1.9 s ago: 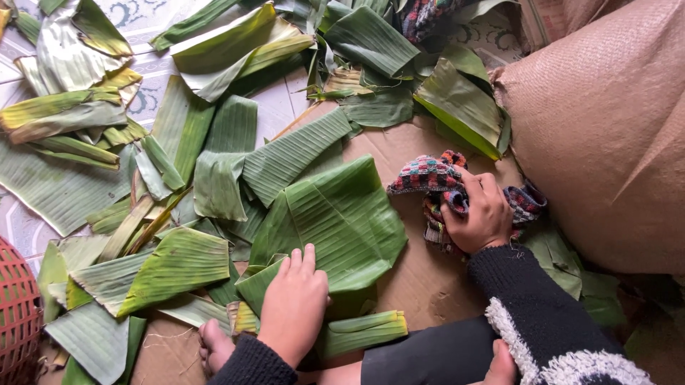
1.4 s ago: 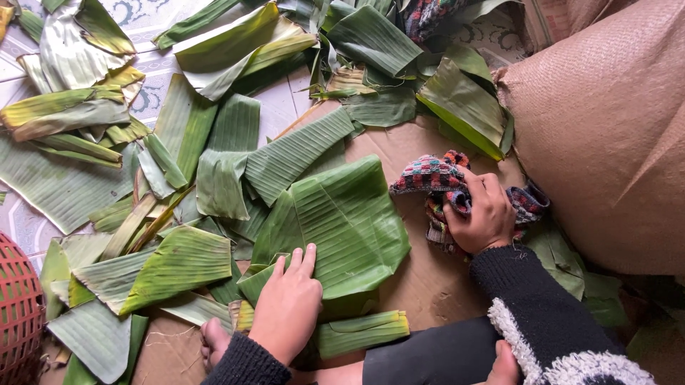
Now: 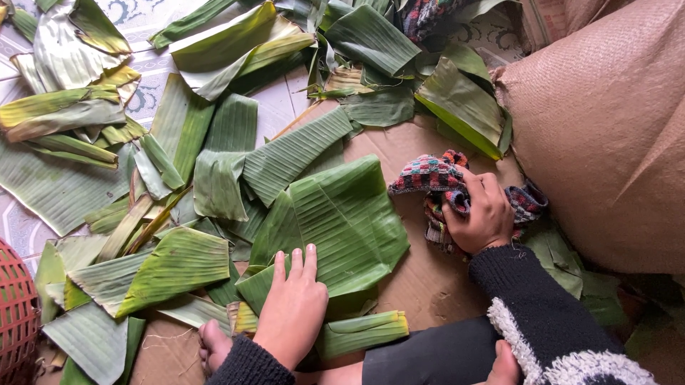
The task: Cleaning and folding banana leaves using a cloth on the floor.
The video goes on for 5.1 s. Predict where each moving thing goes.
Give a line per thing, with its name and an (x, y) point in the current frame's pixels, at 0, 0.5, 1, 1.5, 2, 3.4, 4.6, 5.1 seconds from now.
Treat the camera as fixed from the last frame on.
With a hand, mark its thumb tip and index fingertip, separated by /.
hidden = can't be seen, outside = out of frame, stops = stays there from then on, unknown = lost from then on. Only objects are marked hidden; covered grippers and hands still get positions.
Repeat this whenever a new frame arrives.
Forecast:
multicolored checkered cloth: (444, 189) (444, 189) (444, 190) (444, 190) (445, 190) (446, 189) (373, 167) (445, 202)
broad glossy green banana leaf: (345, 227) (344, 227) (349, 229) (350, 227) (350, 227) (356, 230) (365, 256) hidden
left hand: (312, 297)/(310, 303) (319, 296)/(323, 287) (313, 282)/(313, 288) (309, 280)/(316, 281) (321, 287)/(317, 284) (305, 291)/(310, 298) (329, 297)/(329, 283) unknown
right hand: (444, 202)/(459, 166) (444, 201)/(459, 166) (444, 201)/(460, 168) (445, 201)/(459, 167) (445, 202)/(460, 167) (445, 201)/(460, 166) (376, 211)/(371, 188) (446, 221)/(453, 186)

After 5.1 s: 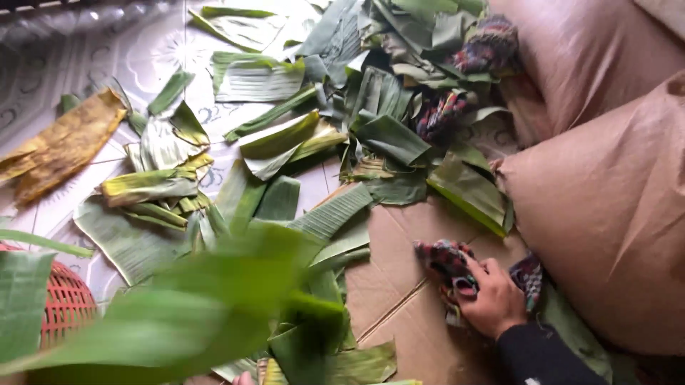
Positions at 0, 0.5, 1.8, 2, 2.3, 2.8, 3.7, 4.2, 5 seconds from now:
multicolored checkered cloth: (455, 273) (453, 272) (454, 271) (457, 272) (455, 271) (455, 271) (454, 270) (454, 271) (453, 314)
long pale green banana leaf: (342, 244) (342, 244) (336, 305) (345, 303) (352, 301) (305, 284) (331, 312) (332, 317) (464, 238)

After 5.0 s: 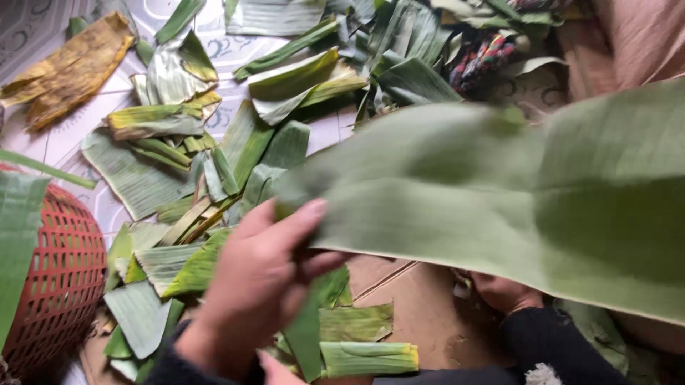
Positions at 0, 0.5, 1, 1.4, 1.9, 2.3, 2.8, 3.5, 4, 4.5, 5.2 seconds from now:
multicolored checkered cloth: (462, 284) (476, 254) (402, 153) (299, 222) (475, 233) (468, 230) (441, 244) (511, 213) stops
long pale green banana leaf: (492, 198) (341, 255) (343, 262) (392, 226) (410, 248) (399, 245) (426, 220) (386, 178) (330, 202) stops
left hand: (330, 222)/(335, 195) (228, 282)/(213, 298) (251, 287)/(237, 303) (248, 288)/(239, 295) (250, 279)/(232, 297) (360, 258)/(344, 257) (363, 255)/(352, 255) (293, 280)/(317, 258) (292, 291)/(315, 275) (309, 285)/(298, 287) (329, 305)/(310, 291)
right hand: (471, 256)/(481, 233) (470, 259)/(481, 229) (384, 193)/(379, 167) (273, 255)/(265, 216) (465, 255)/(468, 213) (455, 254)/(466, 214) (450, 266)/(439, 227) (513, 225)/(531, 205) stops

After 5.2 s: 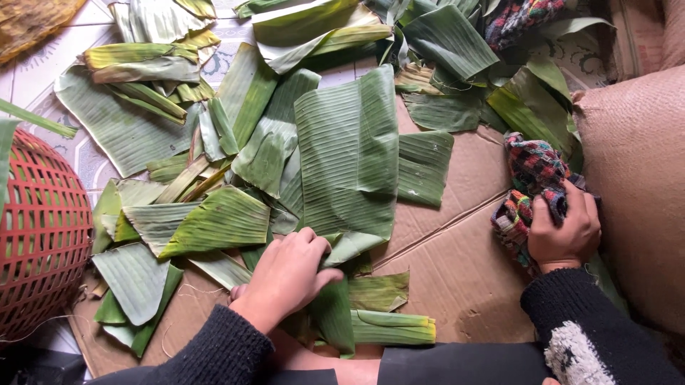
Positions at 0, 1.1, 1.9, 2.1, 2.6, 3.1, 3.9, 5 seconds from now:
multicolored checkered cloth: (532, 190) (534, 188) (534, 188) (534, 188) (535, 188) (535, 188) (534, 187) (415, 176)
long pale green banana leaf: (348, 160) (349, 159) (349, 157) (349, 158) (349, 158) (350, 159) (349, 161) (359, 214)
left hand: (339, 273)/(319, 258) (340, 266)/(326, 265) (334, 260)/(323, 261) (334, 259)/(322, 266) (342, 260)/(326, 264) (345, 259)/(326, 266) (339, 257)/(321, 271) (240, 290)/(284, 259)
right hand: (541, 201)/(561, 181) (540, 200)/(561, 180) (540, 200)/(561, 180) (541, 200)/(560, 180) (541, 200)/(561, 179) (542, 199)/(562, 179) (541, 199)/(562, 178) (427, 210)/(400, 188)

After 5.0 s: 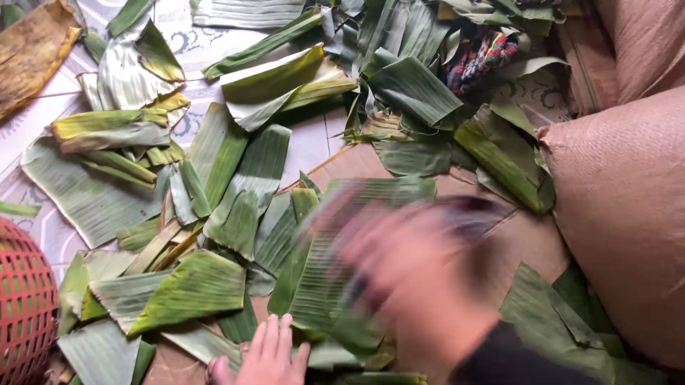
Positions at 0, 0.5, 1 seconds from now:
multicolored checkered cloth: (391, 230) (320, 287) (469, 245)
long pale green banana leaf: (342, 262) (372, 231) (360, 265)
left hand: (221, 359)/(267, 319) (304, 347)/(295, 347) (261, 380)/(298, 340)
right hand: (406, 264)/(377, 243) (336, 307)/(319, 258) (458, 268)/(462, 223)

